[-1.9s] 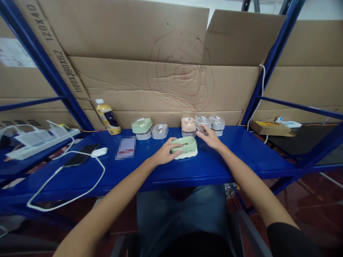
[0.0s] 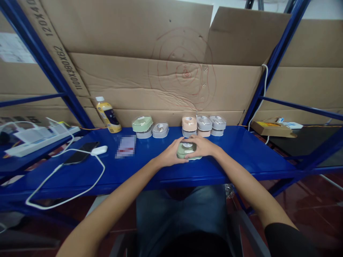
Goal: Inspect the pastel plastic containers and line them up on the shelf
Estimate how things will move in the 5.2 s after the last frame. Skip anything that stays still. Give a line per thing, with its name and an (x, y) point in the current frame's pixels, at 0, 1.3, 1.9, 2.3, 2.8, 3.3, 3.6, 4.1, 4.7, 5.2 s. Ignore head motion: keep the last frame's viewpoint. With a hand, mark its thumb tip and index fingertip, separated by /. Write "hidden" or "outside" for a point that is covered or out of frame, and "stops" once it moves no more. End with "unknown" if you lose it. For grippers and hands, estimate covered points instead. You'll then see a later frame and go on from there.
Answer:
green plastic container with clear lid: (188, 149) (179, 130) stops
grey plastic container with clear lid: (160, 130) (161, 129) (183, 151) (185, 149) (169, 138) (185, 147) (184, 147) (184, 149) (173, 120) (175, 123)
left hand: (188, 162)/(185, 137) (172, 139)/(165, 129) (183, 161)/(182, 144) (182, 157)/(185, 145) (166, 144)/(168, 140) (185, 154)/(181, 139) (185, 156)/(179, 136) (184, 159)/(182, 140) (176, 124)/(164, 117) (165, 120)/(155, 115)
right hand: (185, 159)/(181, 141) (192, 140)/(192, 137) (182, 164)/(178, 139) (194, 135)/(193, 127) (197, 131)/(195, 125) (189, 150)/(185, 135) (185, 156)/(180, 140) (184, 158)/(178, 142) (224, 117)/(218, 121) (220, 118)/(215, 123)

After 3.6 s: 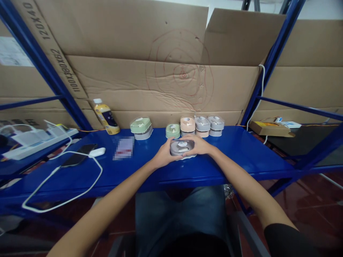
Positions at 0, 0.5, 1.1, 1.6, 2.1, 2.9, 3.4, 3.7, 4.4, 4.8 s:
grey plastic container with clear lid: (182, 148) (181, 150) (171, 121) (172, 124) stops
green plastic container with clear lid: (140, 125) (140, 125) (140, 125) (140, 125) (141, 119) (186, 149) (175, 130) (180, 139) (183, 147) (176, 150)
left hand: (184, 157)/(177, 137) (182, 160)/(180, 141) (174, 125)/(163, 119) (163, 121)/(154, 116) (149, 124)/(134, 115) (186, 158)/(184, 137) (171, 138)/(172, 134) (177, 146)/(178, 139) (187, 158)/(180, 136) (178, 160)/(172, 142)
right hand: (184, 157)/(178, 141) (182, 159)/(177, 143) (222, 118)/(216, 121) (218, 119)/(213, 123) (215, 120)/(211, 124) (189, 143)/(190, 129) (198, 130)/(199, 122) (195, 135)/(197, 120) (183, 159)/(177, 140) (187, 141)/(183, 133)

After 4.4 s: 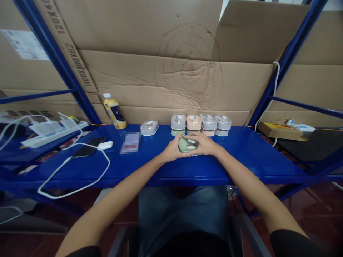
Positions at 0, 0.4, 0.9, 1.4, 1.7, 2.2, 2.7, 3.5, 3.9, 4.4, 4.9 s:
green plastic container with clear lid: (188, 145) (181, 148) (162, 133) (165, 128) stops
grey plastic container with clear lid: (149, 128) (149, 128) (149, 128) (152, 125) (150, 124) (198, 141) (195, 148) (182, 128) (194, 145) (194, 147) (194, 149)
left hand: (191, 156)/(185, 134) (182, 158)/(177, 140) (161, 141)/(155, 132) (155, 131)/(145, 121) (153, 128)/(141, 122) (189, 152)/(190, 133) (190, 158)/(187, 134) (176, 135)/(176, 131) (188, 151)/(187, 140) (191, 159)/(186, 134) (191, 161)/(189, 134)
right hand: (187, 157)/(182, 137) (192, 139)/(188, 131) (196, 134)/(193, 138) (196, 134)/(192, 139) (195, 134)/(193, 139) (190, 152)/(191, 127) (191, 148)/(191, 132) (205, 127)/(208, 120) (193, 146)/(192, 131) (190, 156)/(185, 139) (190, 157)/(185, 140)

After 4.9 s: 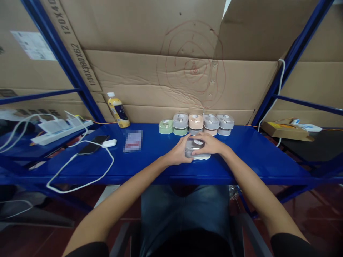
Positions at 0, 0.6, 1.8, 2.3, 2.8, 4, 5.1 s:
green plastic container with clear lid: (180, 131) (180, 131) (180, 131) (179, 130) (170, 130) stops
grey plastic container with clear lid: (180, 121) (180, 121) (180, 121) (179, 120) (170, 120) stops
green plastic container with clear lid: (166, 126) (166, 126) (166, 126) (166, 129) (157, 129) stops
grey plastic container with clear lid: (196, 148) (196, 148) (162, 116) (165, 119) (156, 120) stops
pink plastic container with clear lid: (196, 121) (196, 121) (196, 121) (194, 121) (185, 120) stops
grey plastic container with clear lid: (195, 131) (195, 131) (195, 131) (194, 131) (185, 131) hidden hidden
grey plastic container with clear lid: (211, 121) (211, 121) (211, 121) (209, 121) (200, 120) stops
pink plastic container with clear lid: (211, 131) (211, 131) (211, 131) (208, 131) (199, 131) hidden (199, 131)
grey plastic container with clear lid: (226, 121) (226, 121) (226, 121) (224, 121) (215, 121) (191, 140) (183, 133)
grey plastic container with clear lid: (225, 131) (225, 131) (225, 131) (223, 132) (212, 132) (215, 127) (215, 127)
left hand: (193, 160)/(191, 133) (193, 161)/(192, 133) (167, 121)/(151, 115) (158, 118)/(158, 119) (147, 118)/(146, 119) (190, 150)/(188, 130) (182, 138)/(182, 135)

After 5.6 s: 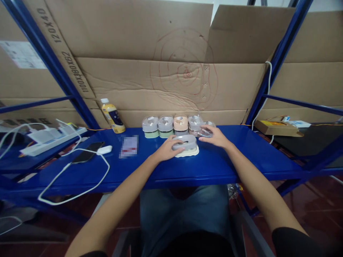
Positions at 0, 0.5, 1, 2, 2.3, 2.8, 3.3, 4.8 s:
grey plastic container with clear lid: (185, 143) (189, 147) (200, 147) (221, 126) stops
grey plastic container with clear lid: (210, 126) (210, 126) (210, 126) (210, 126) (208, 131) (197, 142) (187, 149) (188, 148)
left hand: (184, 149)/(184, 144) (192, 160)/(184, 132) (190, 159)/(186, 138) (191, 157)/(190, 150) (190, 157)/(190, 150) (190, 159)/(184, 136) (188, 159)/(189, 148) (190, 161)/(185, 135)
right hand: (199, 140)/(199, 128) (188, 156)/(184, 139) (202, 155)/(199, 139) (215, 135)/(216, 120) (213, 144)/(209, 130) (195, 149)/(200, 137) (197, 135)/(201, 126) (187, 158)/(183, 140)

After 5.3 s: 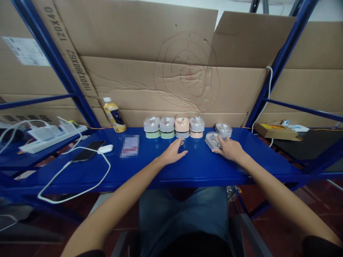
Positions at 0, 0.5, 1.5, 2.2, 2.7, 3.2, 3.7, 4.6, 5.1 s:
grey plastic container with clear lid: (197, 124) (197, 124) (191, 147) (188, 148) (180, 134) (190, 147) (190, 149) (191, 149) (195, 148)
grey plastic container with clear lid: (213, 141) (210, 130) stops
left hand: (187, 151)/(186, 141) (188, 152)/(187, 143) (187, 154)/(183, 136) (187, 155)/(188, 146) (178, 139)/(179, 137) (190, 158)/(186, 135) (190, 160)/(187, 136) (190, 161)/(186, 137) (189, 158)/(184, 136)
right hand: (212, 149)/(217, 137) (211, 130)/(212, 129) (200, 151)/(191, 139) (199, 134)/(201, 126) (204, 129)/(203, 124) (191, 155)/(186, 137) (190, 158)/(184, 140) (191, 159)/(186, 141) (199, 156)/(194, 139)

